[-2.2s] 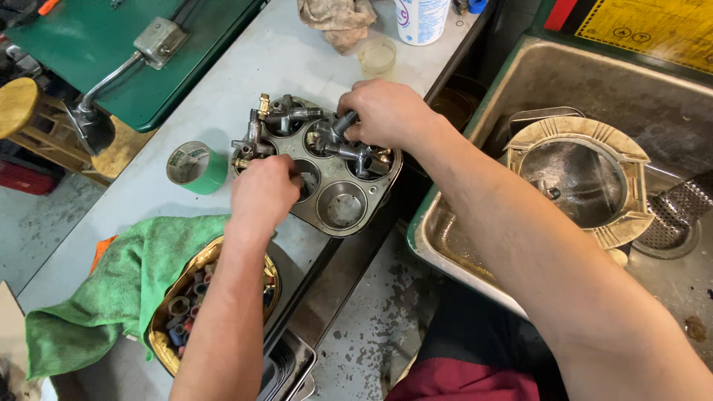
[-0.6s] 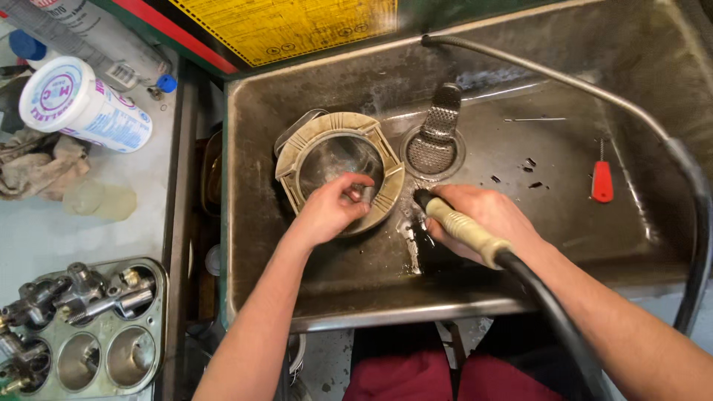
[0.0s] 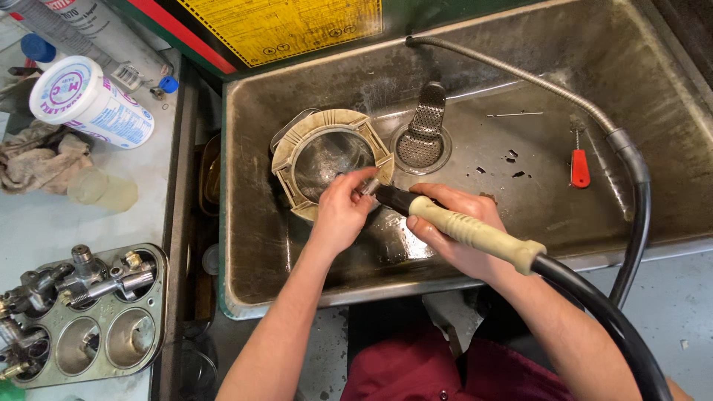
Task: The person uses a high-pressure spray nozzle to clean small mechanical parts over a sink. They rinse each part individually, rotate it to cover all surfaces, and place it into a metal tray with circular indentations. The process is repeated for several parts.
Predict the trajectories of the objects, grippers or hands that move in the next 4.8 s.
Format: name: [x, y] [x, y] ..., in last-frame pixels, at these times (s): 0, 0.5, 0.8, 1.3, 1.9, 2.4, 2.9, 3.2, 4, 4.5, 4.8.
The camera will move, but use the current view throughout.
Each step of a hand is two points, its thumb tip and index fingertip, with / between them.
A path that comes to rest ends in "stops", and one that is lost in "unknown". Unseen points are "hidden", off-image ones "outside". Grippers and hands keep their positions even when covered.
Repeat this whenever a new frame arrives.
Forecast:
cream-handled cleaning brush on hose: [462, 228] [471, 219] [472, 219] [492, 213] [485, 219] [487, 212] [467, 229] [463, 228] [467, 220] [467, 217] [459, 219]
small steel cylindrical sleeve: [369, 186] [363, 188] [361, 186] [364, 188] [378, 195] [366, 189] [369, 194] stops
left hand: [371, 199]/[373, 171] [354, 200]/[357, 146] [353, 199]/[356, 155] [355, 191]/[360, 177] [382, 210]/[378, 183] [363, 197]/[366, 181] [358, 184]/[371, 188] [372, 207]/[372, 188] [382, 217]/[375, 190] [372, 205]/[374, 193] [380, 208]/[371, 180]
right hand: [410, 219]/[411, 193] [422, 206]/[423, 182] [422, 208]/[424, 182] [433, 205]/[435, 180] [428, 205]/[431, 182] [432, 202]/[433, 185] [417, 210]/[417, 186] [415, 210]/[415, 190] [416, 206]/[418, 187] [413, 207]/[414, 191] [407, 204]/[414, 185]

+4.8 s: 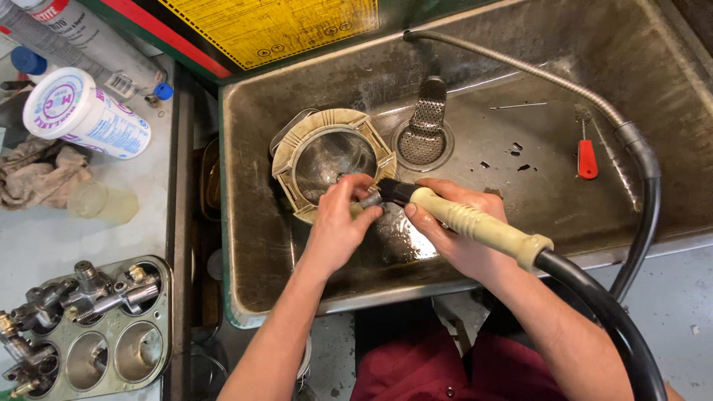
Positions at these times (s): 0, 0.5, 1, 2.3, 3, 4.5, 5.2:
cream-handled cleaning brush on hose: [466, 221] [469, 219] [465, 226] [456, 228] [455, 225] [447, 229] [454, 234]
left hand: [383, 210]/[373, 182] [377, 210]/[368, 180] [373, 201]/[363, 178] [370, 203]/[366, 190] [372, 196]/[365, 184] [360, 204]/[362, 188] [356, 213]/[357, 195]
right hand: [411, 207]/[418, 187] [414, 203]/[421, 185] [411, 207]/[418, 187] [407, 211]/[412, 191] [407, 207]/[413, 189] [397, 215]/[406, 200] [413, 215]/[421, 200]

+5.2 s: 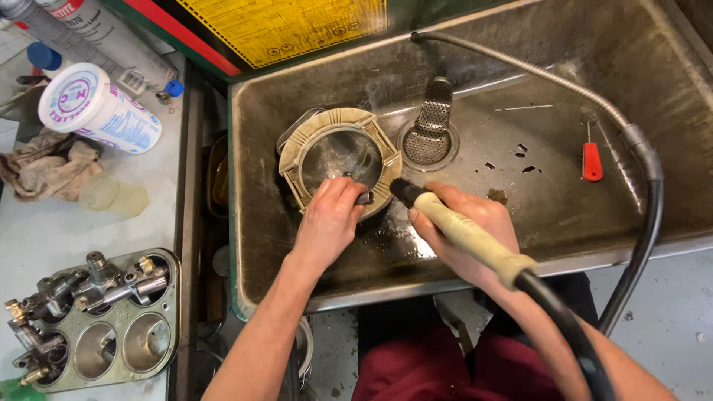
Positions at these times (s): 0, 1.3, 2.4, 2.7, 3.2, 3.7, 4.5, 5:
cream-handled cleaning brush on hose: [459, 231] [436, 235] [463, 226] [463, 224] [462, 225] [454, 232] [470, 232] [477, 235]
left hand: [361, 209]/[363, 192] [372, 203]/[374, 190] [373, 206]/[362, 154] [377, 203]/[368, 175] [376, 208]/[373, 186] [359, 180]/[368, 199] [359, 204]/[363, 184] [361, 210]/[363, 192]
right hand: [419, 210]/[427, 196] [402, 214]/[412, 192] [408, 211]/[414, 189] [408, 210]/[417, 188] [411, 210]/[422, 191] [409, 212]/[417, 193] [420, 212]/[423, 196] [417, 219]/[420, 196]

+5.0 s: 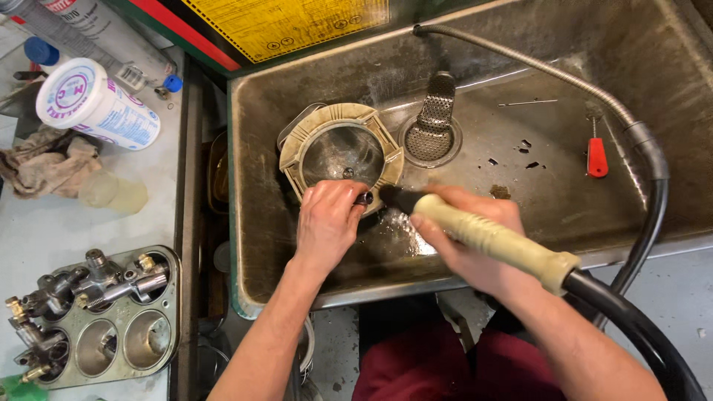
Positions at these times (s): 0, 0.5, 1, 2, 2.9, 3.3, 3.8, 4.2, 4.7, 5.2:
cream-handled cleaning brush on hose: [479, 235] [495, 224] [497, 208] [503, 210] [499, 216] [497, 215] [502, 213] [500, 213] [451, 239] [388, 206]
small steel cylindrical sleeve: [364, 198] [363, 196] [365, 195] [363, 196] [357, 198] [356, 191] [357, 186] [357, 191] [363, 213] [366, 214]
left hand: [362, 208]/[364, 190] [363, 205]/[366, 188] [367, 206]/[367, 188] [378, 206]/[366, 184] [377, 207]/[358, 189] [365, 202]/[364, 180] [354, 189]/[359, 182] [363, 202]/[356, 186] [360, 217]/[353, 215] [367, 225]/[363, 209]
right hand: [419, 218]/[422, 196] [425, 214]/[427, 193] [418, 200]/[424, 184] [422, 199]/[426, 183] [419, 207]/[423, 191] [419, 206]/[423, 188] [422, 201]/[425, 183] [422, 204]/[426, 185] [466, 229]/[459, 222] [376, 219]/[378, 209]

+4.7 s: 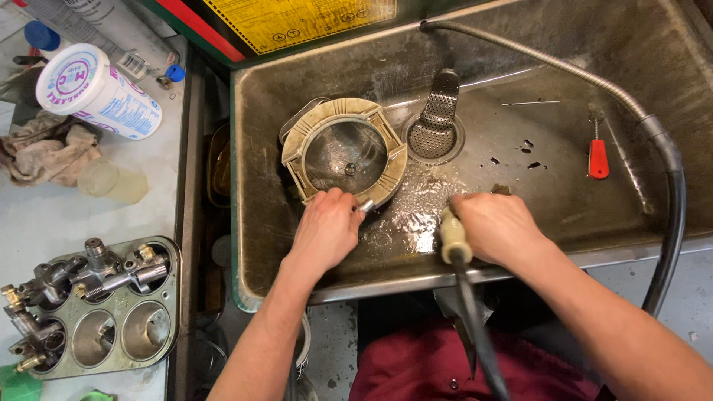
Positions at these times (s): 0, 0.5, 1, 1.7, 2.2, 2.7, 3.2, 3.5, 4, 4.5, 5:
cream-handled cleaning brush on hose: [453, 234] [393, 199] [383, 214] [378, 219] [381, 219] [368, 212] [368, 212] [368, 212] [368, 212] [398, 210] [429, 199]
small steel cylindrical sleeve: [364, 207] [368, 208] [280, 236] [138, 283] [90, 332] [86, 342] [93, 343] [96, 344] [103, 345] stops
short dark metal plug: [350, 169] [350, 169] [350, 169] [350, 169] [350, 169] [350, 169] [345, 169] [342, 169] [335, 168] [341, 208] [343, 212]
left hand: [362, 212]/[354, 209] [369, 219]/[365, 203] [343, 246]/[331, 228] [143, 298]/[129, 281] [101, 324]/[100, 317] [90, 335]/[98, 325] [91, 307]/[74, 299] [124, 296]/[115, 292] [282, 225]/[276, 211] [352, 218]/[342, 197] [348, 221]/[344, 199]
right hand: [468, 225]/[460, 218] [379, 213]/[380, 203] [395, 212]/[397, 202] [384, 206]/[374, 195] [391, 209]/[380, 201] [268, 284]/[266, 270] [288, 224]/[284, 215] [348, 171]/[346, 163] [326, 182]/[326, 171] [415, 202]/[410, 189] [440, 202]/[433, 183]

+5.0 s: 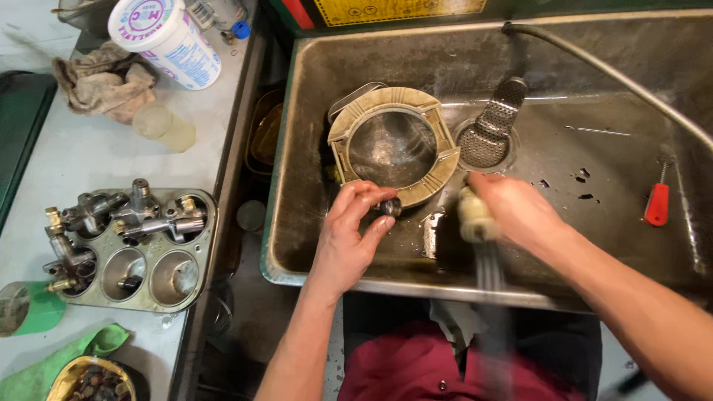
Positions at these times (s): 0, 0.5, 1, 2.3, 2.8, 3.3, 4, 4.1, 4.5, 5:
cream-handled cleaning brush on hose: [475, 212] [578, 228] [580, 232] [542, 255] [520, 264] [546, 262] [556, 273] [546, 273] [539, 262] [557, 281]
short dark metal plug: [389, 207] [430, 205] [430, 208] [440, 203] [429, 206] [417, 201] [428, 202] [428, 200] [431, 201] [419, 200]
left hand: [393, 218]/[394, 195] [431, 217]/[433, 195] [434, 216]/[436, 197] [440, 210]/[454, 180] [431, 193]/[427, 200] [412, 212]/[424, 187] [424, 213]/[433, 169] [429, 209]/[433, 170] [428, 211]/[436, 159] [422, 214]/[420, 181]
right hand: [483, 217]/[480, 196] [489, 219]/[492, 191] [478, 218]/[482, 199] [472, 225]/[478, 208] [463, 230]/[472, 226] [476, 225]/[492, 237] [471, 231]/[477, 215] [468, 234]/[475, 225] [479, 230]/[489, 224] [472, 238]/[481, 206]

